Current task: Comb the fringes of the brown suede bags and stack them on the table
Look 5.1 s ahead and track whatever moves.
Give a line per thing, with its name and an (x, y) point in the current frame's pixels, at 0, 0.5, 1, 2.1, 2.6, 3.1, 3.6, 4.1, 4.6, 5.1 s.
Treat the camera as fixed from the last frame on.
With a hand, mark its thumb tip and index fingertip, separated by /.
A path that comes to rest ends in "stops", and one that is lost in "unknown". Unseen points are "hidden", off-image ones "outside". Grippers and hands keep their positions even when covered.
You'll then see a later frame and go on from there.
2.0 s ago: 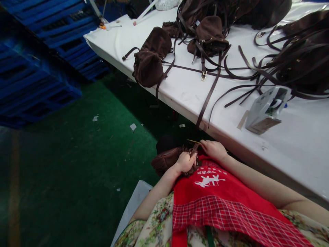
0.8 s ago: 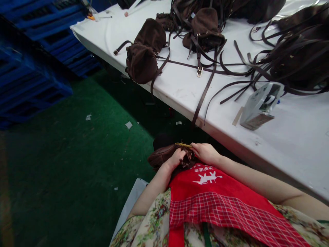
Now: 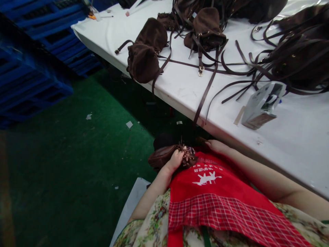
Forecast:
yellow wide-tooth comb: (203, 140) (186, 147) (201, 140) (201, 134) (198, 131) (180, 140) (183, 139) (182, 140) (162, 177) (160, 162)
brown suede fringed bag: (168, 157) (168, 158) (167, 158) (163, 145) (170, 153) (166, 154) (165, 155) (164, 156) (160, 157) (158, 156)
left hand: (186, 148)/(187, 158) (186, 149)/(186, 157) (182, 146)/(184, 155) (125, 123)/(133, 129) (162, 162)/(165, 164) (134, 175)/(143, 177) (152, 167)/(152, 169) (151, 170)/(154, 172) (152, 175)/(156, 178) (145, 164)/(154, 168)
right hand: (205, 142)/(205, 146) (193, 151)/(194, 153) (204, 142)/(205, 145) (205, 139)/(203, 142) (199, 141)/(198, 139) (183, 151)/(182, 145) (185, 149)/(185, 145) (184, 147)/(186, 145) (164, 174)/(172, 174) (164, 161)/(172, 164)

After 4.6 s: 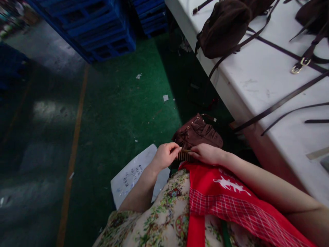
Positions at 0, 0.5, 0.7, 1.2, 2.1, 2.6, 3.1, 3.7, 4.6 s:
yellow wide-tooth comb: (185, 154) (191, 141) (185, 142) (188, 154) (223, 114) (206, 130) (216, 146) (212, 151) (223, 121)
left hand: (181, 147)/(181, 152) (177, 135)/(182, 143) (160, 130)/(166, 137) (185, 141)/(192, 146) (193, 158)/(187, 159) (195, 128)/(197, 131) (198, 124)/(202, 131) (215, 124)/(217, 120) (223, 148)/(219, 154)
right hand: (189, 153)/(195, 158) (197, 143)/(200, 150) (194, 145)/(197, 146) (193, 155)/(200, 161) (218, 128)/(220, 124) (215, 139)/(209, 134) (224, 160)/(222, 157) (221, 159)/(223, 159) (223, 129)/(225, 130)

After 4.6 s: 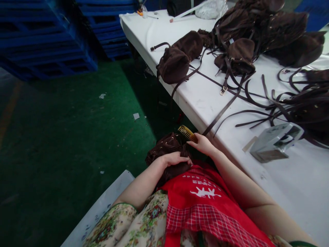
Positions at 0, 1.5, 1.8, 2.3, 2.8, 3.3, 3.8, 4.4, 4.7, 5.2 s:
yellow wide-tooth comb: (188, 134) (203, 143) (190, 149) (170, 151) (190, 137) (189, 143) (181, 151) (190, 135) (171, 142) (171, 153)
brown suede fringed bag: (169, 154) (171, 153) (170, 152) (160, 158) (168, 155) (163, 154) (171, 144) (166, 157) (162, 160) (166, 162)
left hand: (191, 159)/(191, 165) (195, 158)/(191, 166) (195, 165)/(196, 163) (179, 163)/(179, 162) (186, 163)/(185, 162) (188, 170)/(187, 167) (186, 153)/(181, 161) (194, 177)/(193, 172) (194, 187)/(197, 182) (174, 122)/(178, 131)
right hand: (189, 142)/(192, 142) (202, 151)/(202, 151) (191, 159)/(191, 155) (173, 160)/(173, 160) (186, 147)/(187, 148) (195, 149)/(194, 156) (185, 158)/(188, 158) (191, 144)/(191, 141) (178, 152)/(171, 140) (177, 162)/(176, 162)

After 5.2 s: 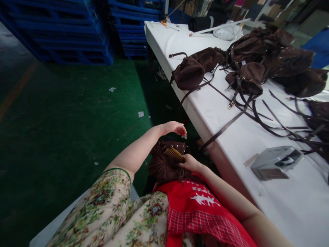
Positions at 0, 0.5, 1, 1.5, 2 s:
yellow wide-tooth comb: (175, 155) (198, 146) (184, 157) (195, 146) (185, 139)
brown suede fringed bag: (169, 163) (179, 167) (177, 163) (180, 160) (178, 156)
left hand: (185, 126)/(187, 135) (194, 170)/(192, 171) (193, 165)/(193, 170) (193, 161)/(190, 171) (192, 159)/(190, 165)
right hand: (179, 165)/(178, 165) (196, 158)/(198, 160) (195, 166)/(194, 165) (204, 152)/(203, 151) (191, 141)/(192, 142)

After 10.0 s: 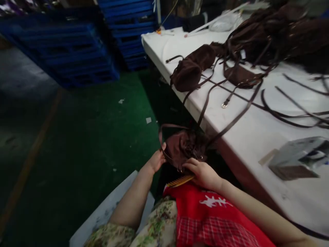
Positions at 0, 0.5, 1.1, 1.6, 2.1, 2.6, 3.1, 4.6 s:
yellow wide-tooth comb: (181, 181) (172, 190) (197, 136) (181, 136) (184, 144) (191, 146) (197, 140) (213, 152)
brown suede fringed bag: (184, 149) (183, 160) (181, 161) (178, 160) (174, 162) (175, 166) (189, 169) (196, 169)
left hand: (166, 144)/(172, 147) (165, 154)/(162, 142) (168, 156)/(169, 152) (165, 153)/(166, 151) (162, 151)/(164, 144) (189, 139)/(193, 147) (200, 166)/(202, 165) (210, 174)/(210, 178)
right hand: (193, 173)/(185, 164) (183, 187)/(171, 185) (198, 148)/(193, 137) (185, 144)/(182, 140) (187, 154)/(186, 151) (189, 155)/(193, 158) (197, 149)/(200, 150) (213, 157)/(212, 157)

